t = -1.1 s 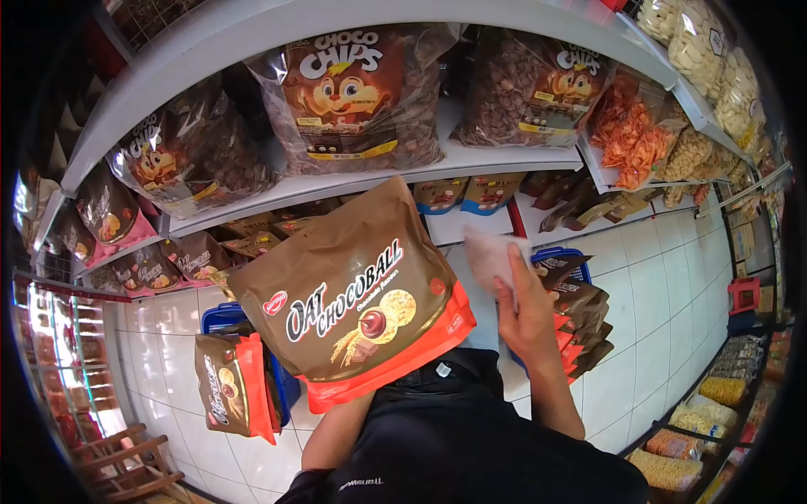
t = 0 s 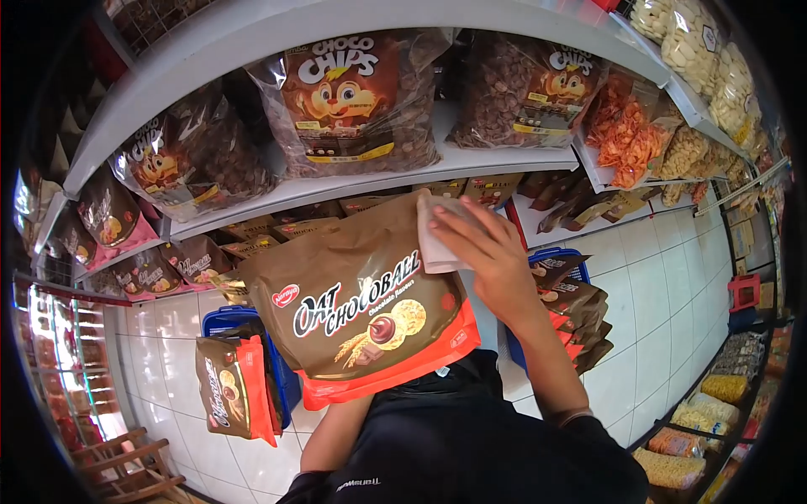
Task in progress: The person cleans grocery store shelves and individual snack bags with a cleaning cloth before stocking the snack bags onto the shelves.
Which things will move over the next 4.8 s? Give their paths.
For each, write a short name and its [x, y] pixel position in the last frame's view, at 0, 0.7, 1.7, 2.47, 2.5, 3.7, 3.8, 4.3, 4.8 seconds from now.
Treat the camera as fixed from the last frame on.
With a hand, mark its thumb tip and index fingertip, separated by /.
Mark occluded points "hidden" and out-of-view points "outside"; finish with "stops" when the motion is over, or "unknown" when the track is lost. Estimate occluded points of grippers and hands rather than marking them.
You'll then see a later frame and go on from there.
brown and red Oat Chocoball bag: hidden hidden hidden hidden hidden [406, 296] [410, 288] outside outside
white cleaning cloth: [444, 234] [467, 320] [362, 405] [519, 285] [518, 286] [534, 330] stops
right hand: [475, 254]/[444, 227] [485, 340]/[457, 330] [387, 409]/[349, 398] [523, 276]/[529, 261] [520, 279]/[525, 265] [489, 318]/[482, 272] [499, 312]/[493, 264] [713, 95]/[690, 52] outside

